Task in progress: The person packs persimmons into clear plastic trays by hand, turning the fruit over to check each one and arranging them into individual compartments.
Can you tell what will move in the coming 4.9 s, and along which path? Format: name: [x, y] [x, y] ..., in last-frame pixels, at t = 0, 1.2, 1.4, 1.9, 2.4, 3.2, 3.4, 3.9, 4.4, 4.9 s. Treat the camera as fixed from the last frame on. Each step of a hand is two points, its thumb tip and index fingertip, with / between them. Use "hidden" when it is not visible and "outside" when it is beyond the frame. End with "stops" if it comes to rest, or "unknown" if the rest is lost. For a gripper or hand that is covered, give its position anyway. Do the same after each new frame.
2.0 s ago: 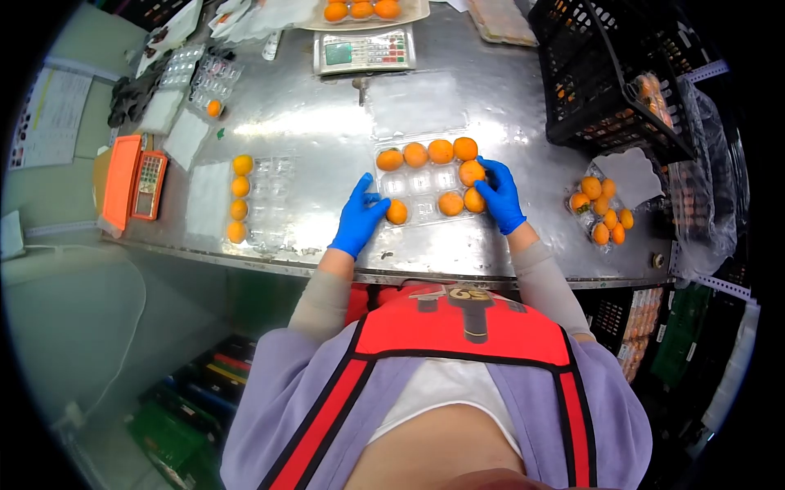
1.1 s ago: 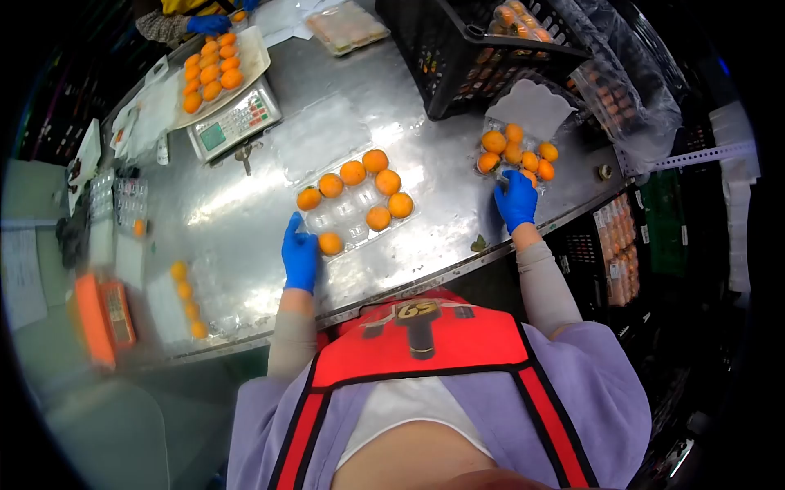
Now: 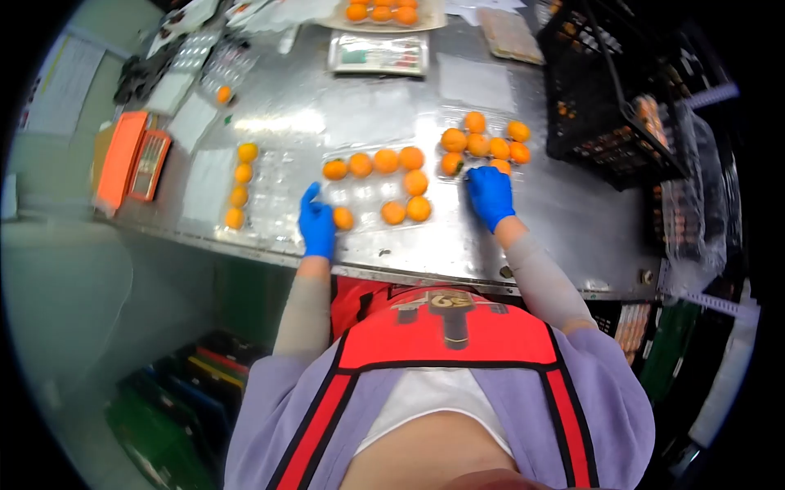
orange persimmon: [451, 163] [452, 166] [452, 166] [452, 166] [452, 166] [452, 166] [453, 167] [410, 178] [396, 178] [396, 178]
orange persimmon: [335, 169] [335, 169] [335, 169] [335, 169] [341, 169] [339, 167] [339, 167] [339, 167] [339, 167] [353, 172]
left hand: [327, 207]/[316, 185] [350, 236]/[344, 204] [347, 237]/[343, 204] [346, 190]/[330, 165] [340, 170]/[332, 158] [332, 183]/[322, 166] [327, 193]/[316, 175] [340, 208]/[328, 188] [339, 187]/[324, 162] [355, 181]/[343, 154]
right hand: [476, 181]/[473, 183] [456, 152]/[465, 132] [459, 139]/[467, 127] [456, 137]/[458, 125] [444, 157]/[446, 141] [477, 169]/[479, 148] [451, 178]/[452, 159] [415, 192]/[408, 162] [437, 159]/[438, 138] [498, 136]/[503, 120]

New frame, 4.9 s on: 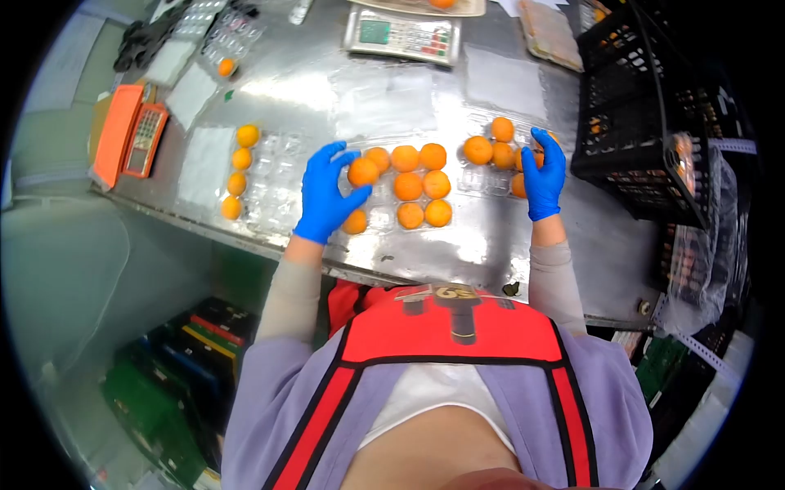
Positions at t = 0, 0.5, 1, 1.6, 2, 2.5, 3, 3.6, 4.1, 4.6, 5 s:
orange persimmon: [362, 173] [378, 189] stops
orange persimmon: [502, 129] [502, 129] [502, 129] [502, 129] [502, 129] [463, 123] [348, 193] [349, 193] [347, 202] [379, 220] [379, 220]
orange persimmon: [520, 159] [520, 159] [520, 159] [520, 159] [520, 159] [520, 159] [520, 159] [520, 159] [526, 159] [381, 153] [344, 164]
left hand: [364, 184]/[352, 152] [379, 205]/[375, 174] [382, 204]/[379, 176] [335, 200]/[322, 174] [340, 200]/[326, 175] [326, 209]/[314, 187] [346, 216]/[334, 192] [357, 206]/[342, 177] [357, 215]/[337, 189] [383, 234]/[373, 204] [350, 226]/[329, 201]
right hand: [526, 150]/[534, 134] [552, 182]/[561, 170] [548, 169]/[561, 157] [544, 149]/[550, 128] [515, 145]/[520, 123] [459, 138]/[466, 107] [357, 207]/[349, 190] [555, 182]/[561, 165] [526, 165]/[524, 140] [384, 166]/[380, 140] [358, 166]/[357, 157]

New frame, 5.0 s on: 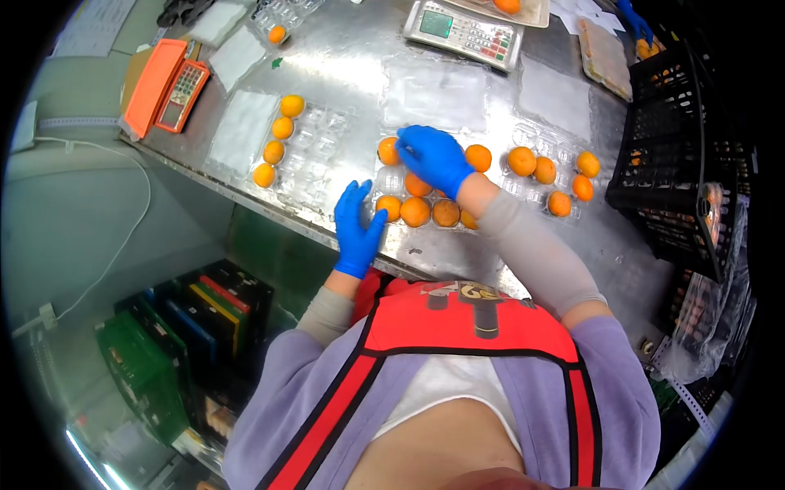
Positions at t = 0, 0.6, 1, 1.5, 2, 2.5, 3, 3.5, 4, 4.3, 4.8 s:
clear plastic clamshell tray: [551, 158] [551, 158] [551, 158] [551, 158] [551, 158] [551, 158] [551, 175] [563, 243] [588, 278] [599, 286] [603, 281]
orange persimmon: [559, 203] [559, 203] [559, 203] [519, 202] [388, 182] stops
left hand: [385, 213]/[368, 185] [393, 167]/[389, 130] [396, 169]/[377, 135] [373, 185]/[364, 158] [372, 184]/[364, 164] [383, 186]/[372, 165] [377, 195]/[364, 174] [388, 168]/[380, 144] [422, 155]/[418, 132] [417, 145]/[425, 128] [418, 157]/[421, 128]
right hand: [403, 155]/[403, 146] [580, 268]/[582, 249] [558, 214]/[576, 197] [515, 219]/[530, 193] [404, 201]/[398, 180] [579, 211]/[586, 202] [547, 235]/[551, 230] [556, 300]/[560, 295] [598, 325]/[599, 315] [611, 326]/[612, 315] [629, 294]/[636, 286]

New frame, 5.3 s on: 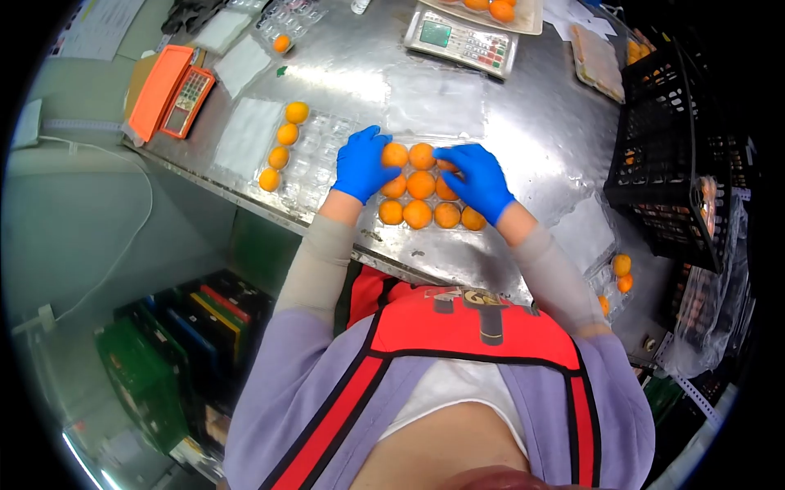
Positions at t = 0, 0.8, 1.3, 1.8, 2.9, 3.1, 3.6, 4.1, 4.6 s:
orange persimmon: [394, 156] [350, 156] [413, 160] [423, 157] stops
orange persimmon: [422, 156] [393, 156] hidden hidden [395, 156] stops
left hand: [395, 170]/[390, 139] [356, 169]/[337, 146] [421, 177]/[407, 144] [416, 170]/[419, 146] [421, 231]/[415, 202] [416, 231]/[410, 203] [412, 226]/[409, 201] [398, 190]/[377, 165] [398, 188]/[378, 163]
right hand: [448, 172]/[440, 156] [394, 163]/[393, 144] [458, 166]/[459, 146] [487, 161]/[488, 143] [448, 168]/[449, 152] [448, 163]/[449, 148] [517, 175]/[515, 166] [460, 166]/[462, 156] [536, 158]/[537, 153]

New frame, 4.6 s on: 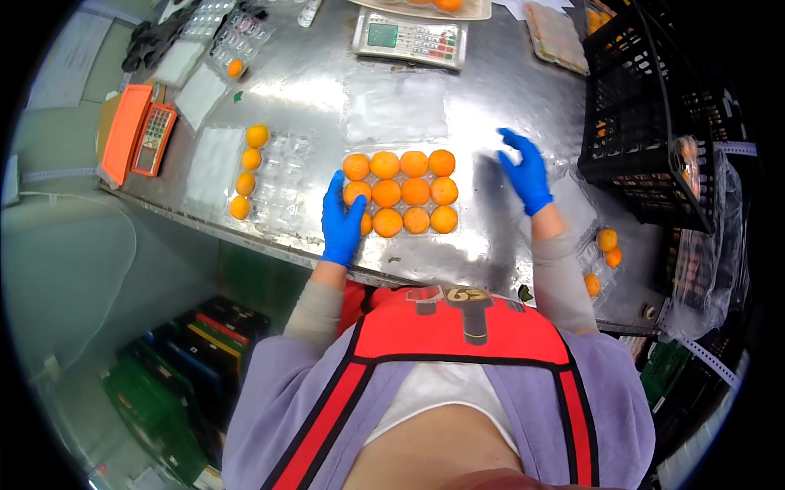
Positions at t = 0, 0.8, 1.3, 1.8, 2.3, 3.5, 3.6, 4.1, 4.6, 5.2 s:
clear plastic clamshell tray: [400, 178] [399, 176] [454, 186] [482, 196] [483, 197] [517, 196] [517, 195] [541, 181] [540, 179] [548, 154]
clear plastic clamshell tray: [589, 250] [589, 250] [590, 262] [610, 269] [612, 272] [618, 295] [618, 294] [625, 286] stops
clear clamshell tray full of persimmons: [687, 164] [687, 164] [687, 164] [687, 164] [687, 164] [687, 164] [687, 164] [685, 166] [681, 160] [686, 143]
orange persimmon: [415, 191] [415, 191] [477, 196] [506, 196] [506, 197] [537, 206] [536, 207] [548, 197] [548, 195] [559, 167]
orange persimmon: [386, 192] [386, 192] [452, 207] [488, 215] [487, 215] [514, 215] [513, 215] [527, 186] [526, 184] [538, 157]
orange persimmon: [388, 222] [386, 221] [462, 232] [506, 235] [505, 234] [521, 242] [522, 242] [516, 209] [515, 208] [529, 181]
orange persimmon: [384, 164] [384, 165] [441, 180] [468, 198] [467, 197] [505, 189] [504, 189] [536, 163] [533, 161] [540, 136]
orange persimmon: [357, 194] [357, 194] [426, 217] [469, 236] [467, 235] [490, 223] [490, 224] [505, 173] [505, 171] [517, 145]
orange persimmon: [356, 167] [356, 167] [414, 191] [450, 218] [446, 216] [480, 198] [480, 198] [514, 150] [509, 149] [518, 125]
orange persimmon: [413, 163] [414, 162] [465, 169] [485, 177] [485, 177] [528, 182] [528, 181] [555, 175] [553, 173] [560, 147]
left hand: [363, 198]/[341, 175] [344, 188]/[334, 172] [413, 212]/[406, 194] [432, 241]/[429, 227] [394, 196]/[396, 190] [466, 180]/[445, 156] [473, 187]/[445, 159] [509, 103]/[490, 80] [486, 218]/[504, 172] [501, 191]/[511, 143]
right hand: [500, 146]/[500, 141] [490, 172]/[491, 158] [567, 290]/[581, 280] [610, 288]/[614, 283] [592, 310]/[603, 299] [593, 263]/[609, 264] [594, 264]/[607, 266] [701, 173]/[706, 172] [674, 161]/[688, 156] [708, 146]/[723, 142]

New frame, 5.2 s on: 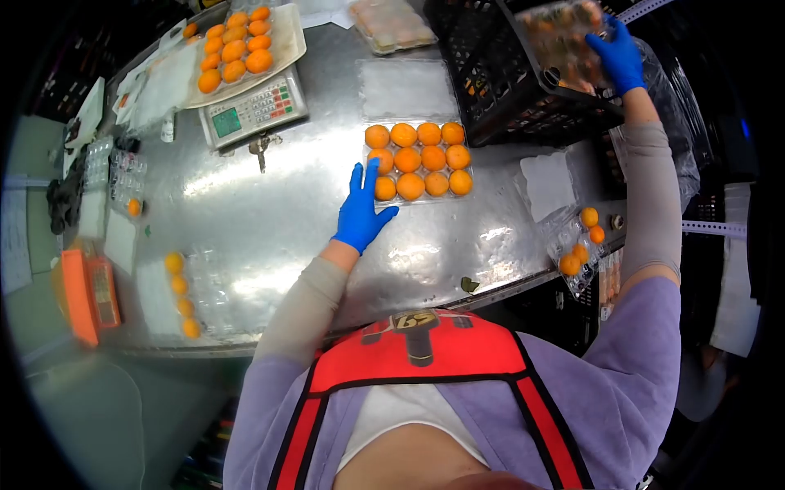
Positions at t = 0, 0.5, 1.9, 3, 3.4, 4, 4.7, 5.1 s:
clear plastic clamshell tray: [417, 149] [397, 155] stops
clear clamshell tray full of persimmons: [564, 47] [357, 205] [299, 229] [305, 232] stops
left hand: [392, 207]/[375, 161] [267, 244]/[301, 197] [280, 264]/[269, 240] [302, 277]/[281, 251] [294, 296]/[295, 282] [271, 285]/[256, 270] [342, 276]/[330, 252] [332, 275]/[328, 251]
right hand: [589, 35]/[605, 19] [421, 245]/[406, 235] [324, 281]/[303, 230] [301, 254]/[277, 232] [297, 117]/[270, 103] [389, 243]/[383, 220] [371, 235]/[365, 214] [367, 242]/[359, 220]

